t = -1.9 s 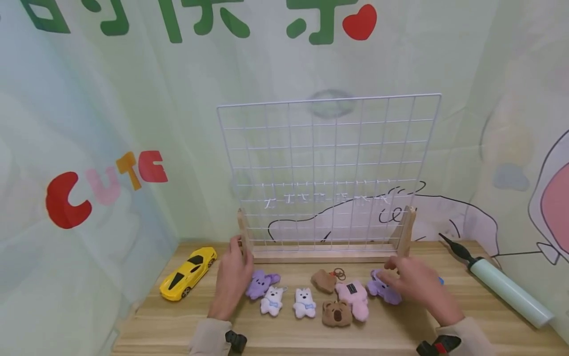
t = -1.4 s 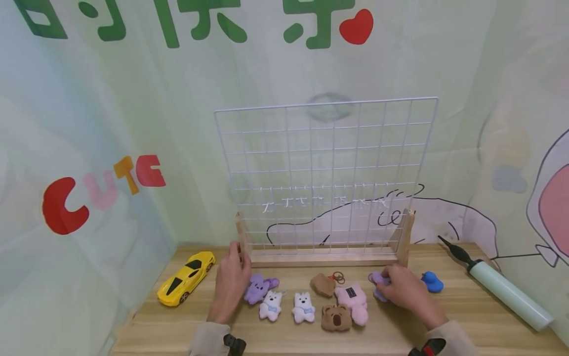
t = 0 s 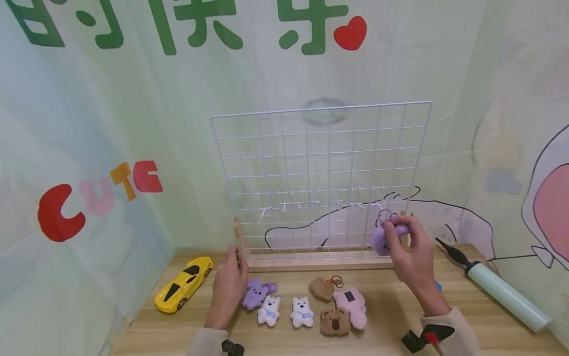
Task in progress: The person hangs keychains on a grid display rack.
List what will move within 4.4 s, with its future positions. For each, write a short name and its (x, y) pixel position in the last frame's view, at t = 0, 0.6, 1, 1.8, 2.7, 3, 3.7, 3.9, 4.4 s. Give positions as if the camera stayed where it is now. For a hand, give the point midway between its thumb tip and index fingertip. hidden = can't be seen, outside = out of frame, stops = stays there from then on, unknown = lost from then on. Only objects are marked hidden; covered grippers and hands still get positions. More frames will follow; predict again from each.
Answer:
purple plush keychain: (383, 238) (379, 235) (375, 225) stops
pink plush keychain: (351, 306) (351, 306) (351, 306) (353, 307) (388, 284) (396, 282) (349, 281) (354, 262) (356, 237)
right hand: (375, 225) (377, 221) (357, 262) (335, 304) (348, 299) (349, 294) (343, 259) (344, 243) (357, 219)

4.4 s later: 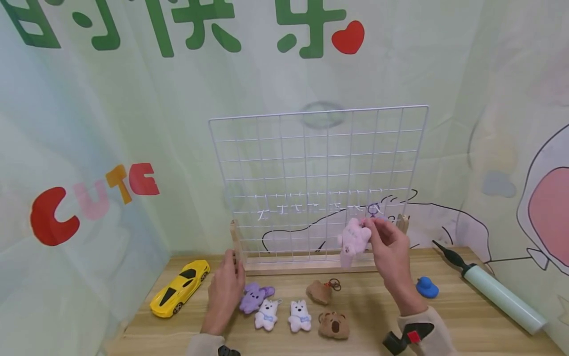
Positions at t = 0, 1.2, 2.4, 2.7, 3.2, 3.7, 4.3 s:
pink plush keychain: (354, 240) (353, 227) stops
brown capybara plush keychain: (333, 325) (333, 325) (337, 325) (342, 326) (339, 313) (330, 320) (327, 323)
right hand: (354, 221) (357, 231) (320, 326) (323, 326) (324, 319) (325, 313) (327, 318)

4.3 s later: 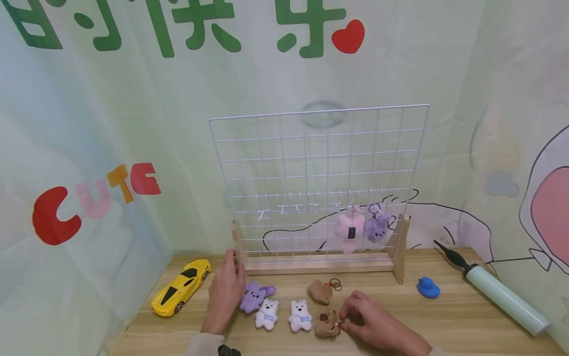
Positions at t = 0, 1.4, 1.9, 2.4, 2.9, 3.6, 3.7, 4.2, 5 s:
brown capybara plush keychain: (327, 323) (335, 269) (335, 254) (335, 247) (330, 243) (328, 235) (327, 235) (328, 235) (326, 229)
right hand: (327, 318) (328, 257) (330, 240) (330, 230) (327, 224) (324, 215) (324, 215) (327, 214) (327, 271)

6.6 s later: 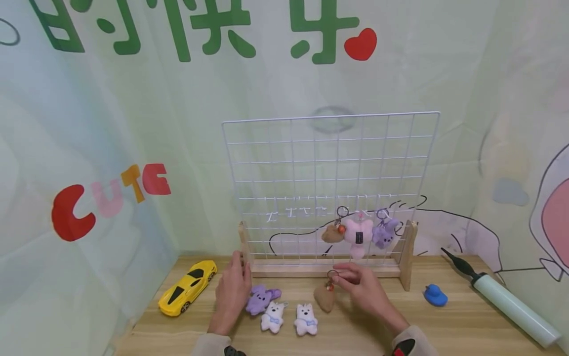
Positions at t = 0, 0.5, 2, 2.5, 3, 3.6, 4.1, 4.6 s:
brown capybara plush keychain: (325, 297) (324, 273) (317, 236) stops
left hand: (239, 259) (239, 259) (239, 259) (239, 259) (238, 260) (282, 284) (296, 308) (291, 310)
right hand: (321, 272) (318, 250) (327, 224) (356, 254) (398, 251) (395, 256) stops

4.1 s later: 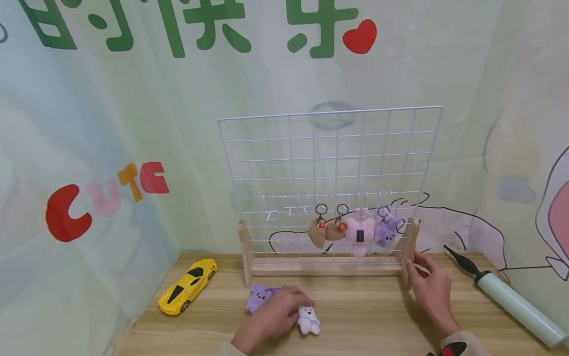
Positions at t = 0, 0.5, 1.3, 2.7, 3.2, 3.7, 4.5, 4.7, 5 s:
white bear plush keychain: (309, 320) (309, 323) (304, 304) (308, 244) (311, 238) (310, 238) (303, 233) stops
left hand: (296, 307) (291, 309) (291, 288) (290, 228) (295, 220) (294, 217) (278, 250) (278, 277) (277, 303)

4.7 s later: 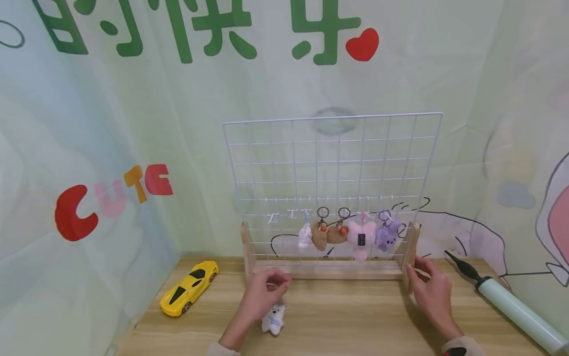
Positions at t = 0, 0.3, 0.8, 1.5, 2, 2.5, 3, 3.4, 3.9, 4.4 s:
white bear plush keychain: (274, 319) (277, 326) (278, 327) (281, 329) (306, 286) (291, 256) (296, 247) (292, 242) (297, 240) (297, 239)
left hand: (280, 279) (278, 305) (275, 314) (281, 311) (290, 273) (279, 237) (277, 228) (278, 223) stops

